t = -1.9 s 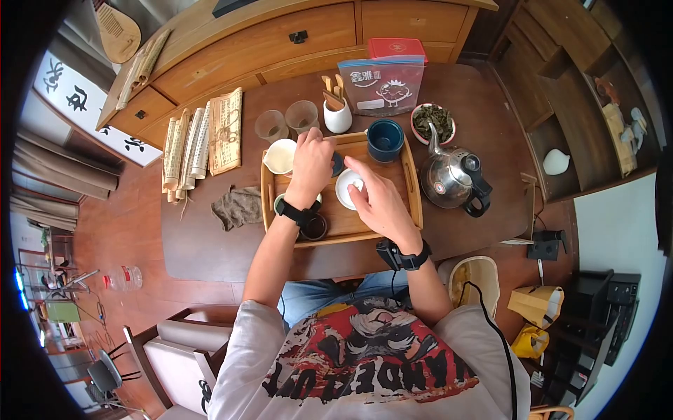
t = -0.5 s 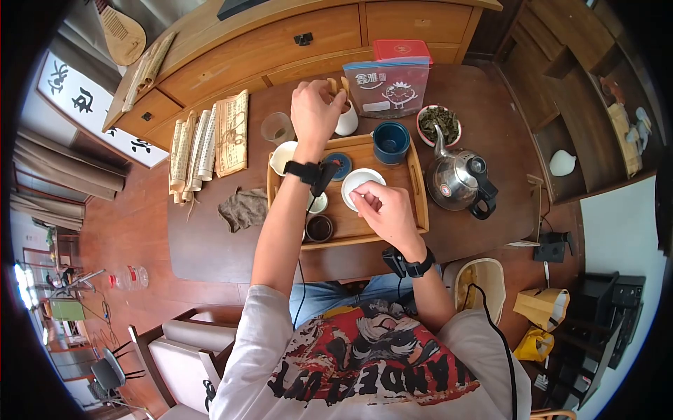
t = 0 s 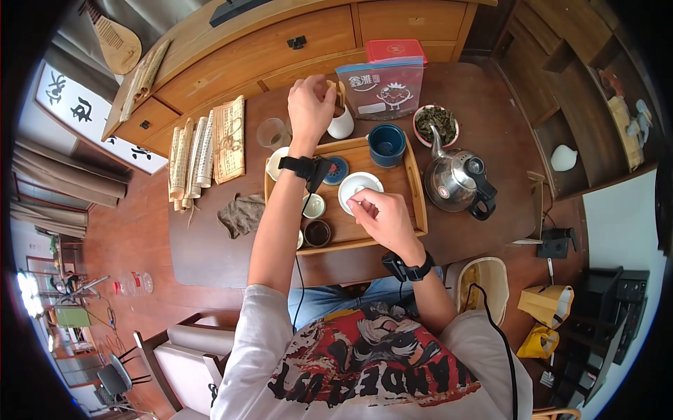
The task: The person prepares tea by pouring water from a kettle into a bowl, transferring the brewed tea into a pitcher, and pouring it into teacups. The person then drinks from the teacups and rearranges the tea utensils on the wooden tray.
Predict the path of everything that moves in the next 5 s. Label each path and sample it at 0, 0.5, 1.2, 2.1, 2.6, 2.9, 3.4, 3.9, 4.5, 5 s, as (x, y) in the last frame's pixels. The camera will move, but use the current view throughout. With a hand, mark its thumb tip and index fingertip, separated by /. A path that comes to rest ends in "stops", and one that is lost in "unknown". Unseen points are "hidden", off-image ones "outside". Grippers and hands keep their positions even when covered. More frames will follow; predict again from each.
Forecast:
bamboo tea spoon: (333, 90) (323, 82) (385, 158) (440, 173) (440, 179) (424, 179) (427, 170) (424, 171) (428, 160) (452, 154)
blue ceramic tea infuser: (386, 141) (386, 141) (386, 141) (387, 139) (395, 141) (403, 145) (404, 141) (403, 139) (424, 126) (427, 113)
left hand: (331, 87)/(324, 84) (318, 69)/(313, 67) (331, 123)/(336, 121) (391, 159)/(381, 120) (399, 159)/(387, 116) (401, 160)/(399, 122) (403, 156)/(399, 119) (404, 153)/(398, 118) (416, 140)/(421, 104) (419, 128)/(426, 92)
right hand: (350, 203)/(352, 204) (353, 200)/(354, 200) (398, 177)/(409, 156) (443, 176)/(446, 164) (445, 183)/(450, 171) (425, 179)/(430, 166) (430, 170)/(434, 160) (425, 170)/(430, 161) (428, 160)/(439, 149) (454, 155)/(465, 145)

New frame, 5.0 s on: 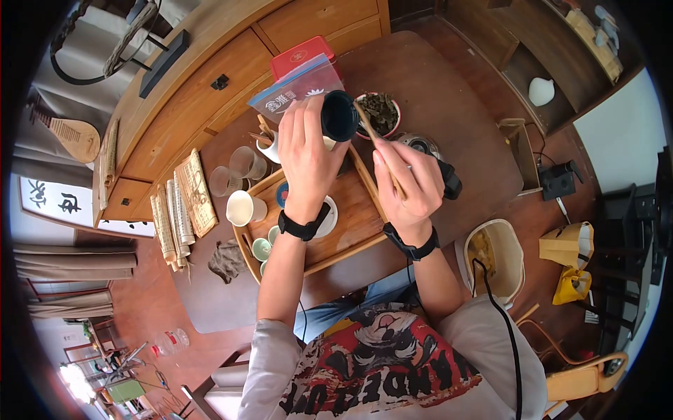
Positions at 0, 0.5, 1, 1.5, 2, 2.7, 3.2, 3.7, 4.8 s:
bamboo tea spoon: (380, 149) (364, 148) (386, 138) (385, 138) (391, 134) (401, 134) (416, 128) (414, 127) (410, 125)
blue ceramic tea infuser: (338, 115) (343, 116) (340, 111) (341, 101) (347, 81) (348, 81) (344, 92) (342, 99) (335, 106)
left hand: (341, 132)/(324, 96) (344, 136)/(330, 93) (343, 129)/(327, 90) (338, 116)/(327, 76) (339, 96)/(345, 55) (348, 98)/(341, 59) (352, 108)/(332, 69) (358, 112)/(327, 78) (353, 114)/(323, 93)
right hand: (377, 152)/(381, 139) (362, 148)/(364, 135) (385, 138)/(389, 126) (382, 146)/(384, 131) (395, 151)/(388, 134) (403, 147)/(401, 133) (420, 132)/(419, 119) (420, 131)/(421, 118) (408, 131)/(410, 120)

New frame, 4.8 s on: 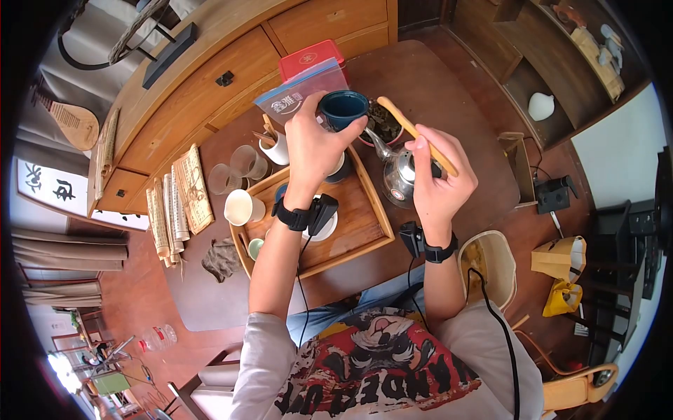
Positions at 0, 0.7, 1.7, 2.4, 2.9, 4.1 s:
blue ceramic tea infuser: (343, 110) (346, 113) (347, 122) (348, 123) (352, 125) (330, 143)
left hand: (361, 119)/(331, 97) (364, 121)/(340, 105) (360, 123)/(346, 111) (355, 121)/(344, 109) (361, 129)/(348, 107) (341, 154)/(326, 124)
right hand: (415, 141)/(418, 129) (424, 141)/(424, 129) (433, 138)/(435, 125) (428, 141)/(428, 129) (443, 135)/(433, 127) (408, 132)/(405, 117)

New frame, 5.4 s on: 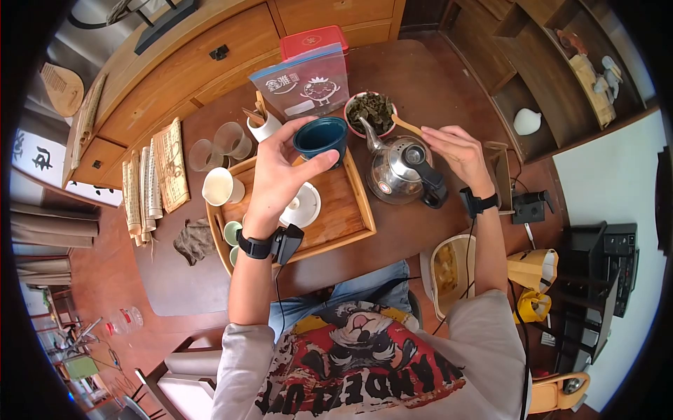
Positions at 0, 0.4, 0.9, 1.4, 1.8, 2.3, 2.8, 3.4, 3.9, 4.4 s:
bamboo tea spoon: (419, 130) (425, 141) (456, 136) (437, 158) (383, 165) (353, 176) (349, 174) (356, 175) (266, 117) (192, 252)
blue ceramic tea infuser: (321, 141) (322, 142) (329, 147) (342, 165) (296, 153) (307, 137) (315, 139) (312, 144) stops
left hand: (335, 155)/(318, 122) (337, 157)/(320, 124) (349, 170)/(326, 125) (353, 192)/(328, 136) (312, 172)/(282, 133) (323, 154)/(299, 121) (330, 158)/(303, 122) (317, 161)/(287, 126) (266, 205)/(249, 185) (188, 267)/(186, 254)
right hand: (434, 148)/(425, 133) (442, 159)/(433, 145) (468, 141)/(462, 129) (453, 169)/(446, 149) (387, 171)/(384, 157) (351, 154)/(345, 163) (345, 151)/(338, 164) (355, 162)/(345, 161) (265, 118)/(262, 112) (207, 272)/(194, 263)

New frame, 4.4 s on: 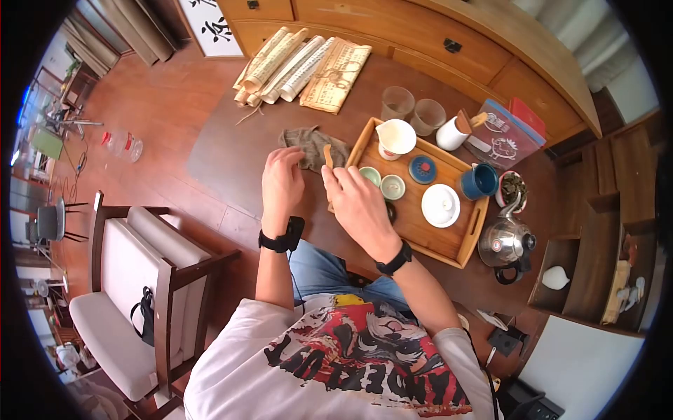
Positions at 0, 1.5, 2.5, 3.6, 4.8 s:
bamboo tea spoon: (329, 161) (482, 119) stops
left hand: (293, 165)/(302, 153) (316, 165)/(322, 155) (392, 198)/(399, 186) (345, 163)/(354, 168) (359, 169)/(359, 168)
right hand: (332, 190)/(327, 171) (482, 116)/(483, 114) (464, 201)/(467, 189) (472, 227)/(462, 241) (474, 231)/(463, 240)

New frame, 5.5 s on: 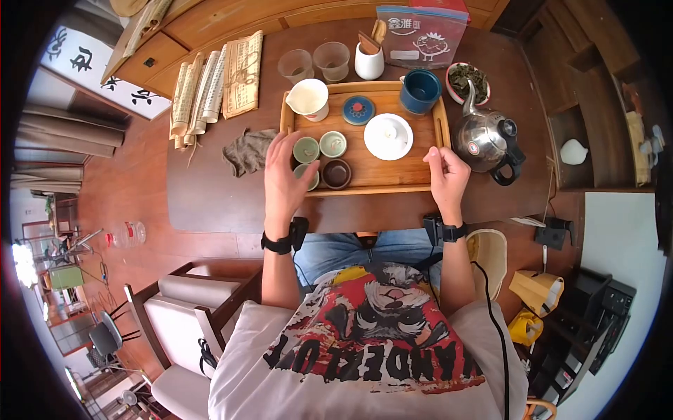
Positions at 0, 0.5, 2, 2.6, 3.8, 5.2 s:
left hand: (313, 161)/(300, 136) (344, 152)/(319, 116) (310, 173)/(290, 144) (338, 187)/(321, 148) (311, 192)/(289, 154) (367, 164)/(364, 135)

